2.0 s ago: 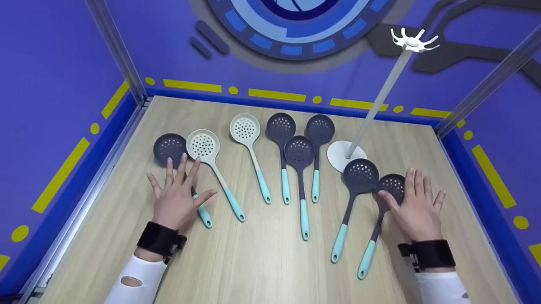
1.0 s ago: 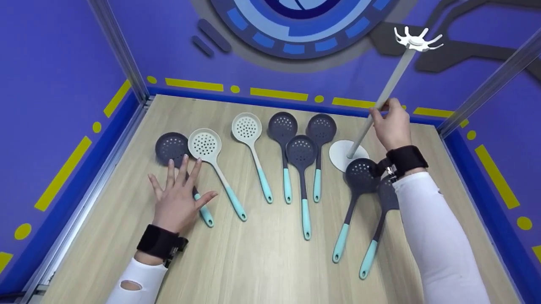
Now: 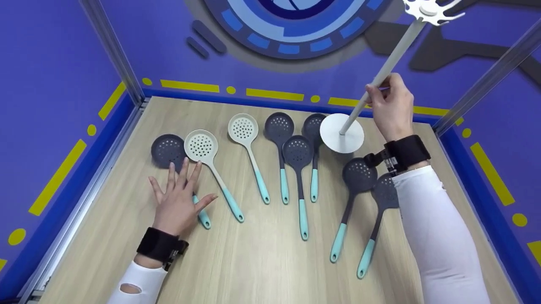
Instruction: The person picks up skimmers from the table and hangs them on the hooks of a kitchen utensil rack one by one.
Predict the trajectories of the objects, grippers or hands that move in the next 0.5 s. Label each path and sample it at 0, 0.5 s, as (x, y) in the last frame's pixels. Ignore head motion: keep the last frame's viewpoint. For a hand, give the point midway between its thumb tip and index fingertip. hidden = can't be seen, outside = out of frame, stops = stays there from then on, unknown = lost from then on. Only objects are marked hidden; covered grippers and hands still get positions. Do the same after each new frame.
white utensil rack: (382, 76) (345, 81)
right hand: (373, 87) (334, 97)

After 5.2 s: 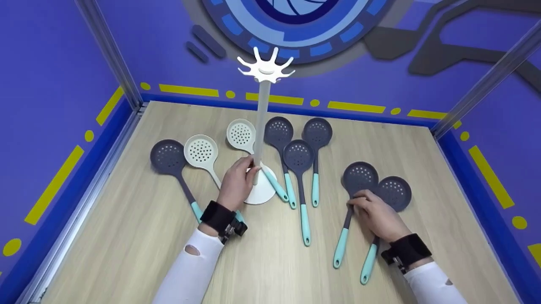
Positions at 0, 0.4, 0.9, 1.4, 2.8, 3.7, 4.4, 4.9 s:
dark skimmer with teal handle: (350, 212) (349, 213) (356, 200) (357, 168) (308, 131) (304, 131) (298, 134) (293, 136)
right hand: (355, 208) (352, 208) (356, 198) (351, 169) (316, 150) (313, 151) (305, 153) (297, 157)

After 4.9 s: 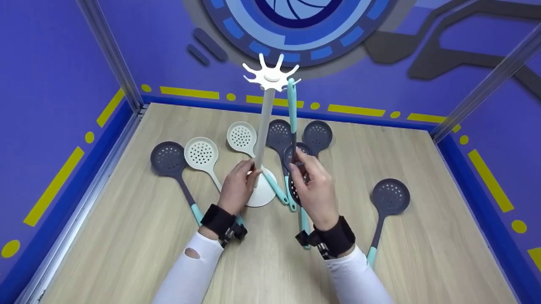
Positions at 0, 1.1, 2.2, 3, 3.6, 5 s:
dark skimmer with teal handle: (294, 140) (288, 139) (287, 138) (280, 136) stops
right hand: (297, 160) (289, 165) (287, 163) (289, 164) (297, 161) (335, 183)

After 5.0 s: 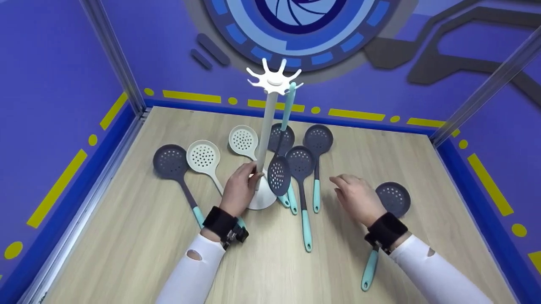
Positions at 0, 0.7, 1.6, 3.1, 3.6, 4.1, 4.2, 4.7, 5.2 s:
dark skimmer with teal handle: (374, 249) (375, 229) (375, 229) (340, 198) (332, 174) (322, 156) (320, 154) (315, 147) (316, 143)
right hand: (336, 186) (373, 191) (385, 193) (374, 173) (365, 166) (351, 167) (349, 168) (341, 170) (342, 170)

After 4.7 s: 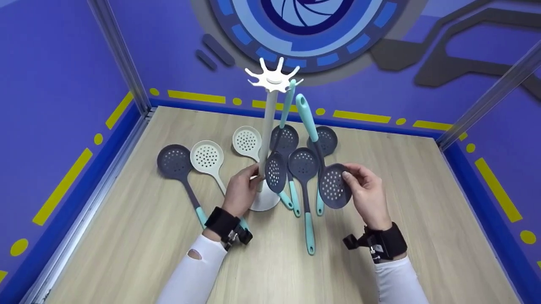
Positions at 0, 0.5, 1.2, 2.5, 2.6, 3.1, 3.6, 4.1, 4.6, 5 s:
dark skimmer with teal handle: (319, 151) (318, 146) (319, 142) (312, 144) (311, 144) (304, 146) (297, 148) (293, 147) stops
right hand: (345, 173) (346, 173) (344, 173) (333, 177) (332, 178) (319, 183) (308, 190) (301, 193) stops

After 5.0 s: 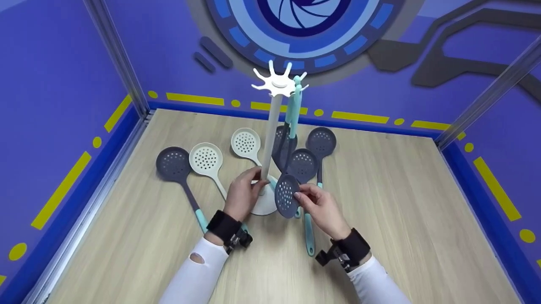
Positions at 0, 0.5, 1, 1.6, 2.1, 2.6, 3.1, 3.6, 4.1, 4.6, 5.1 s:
right hand: (298, 196) (303, 191) (302, 192) (302, 192) (302, 192) (302, 191) (303, 192) (309, 189) (323, 178) (331, 174) (327, 167)

